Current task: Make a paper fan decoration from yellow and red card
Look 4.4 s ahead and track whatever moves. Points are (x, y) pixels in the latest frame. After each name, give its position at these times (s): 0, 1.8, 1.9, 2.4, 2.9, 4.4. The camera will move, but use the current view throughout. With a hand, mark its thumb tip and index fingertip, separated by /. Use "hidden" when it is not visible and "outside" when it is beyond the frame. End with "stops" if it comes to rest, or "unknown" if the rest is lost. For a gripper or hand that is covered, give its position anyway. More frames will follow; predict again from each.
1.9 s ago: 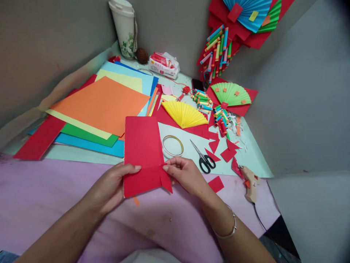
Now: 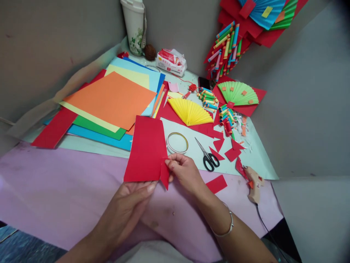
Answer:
left hand: (159, 180)/(162, 167) (162, 179)/(159, 182) (162, 178)/(161, 181) (161, 175)/(160, 177) (160, 176)/(162, 177) (159, 176)/(159, 175)
right hand: (166, 162)/(167, 165) (164, 163)/(163, 168) (163, 163)/(163, 168) (161, 163)/(162, 171) stops

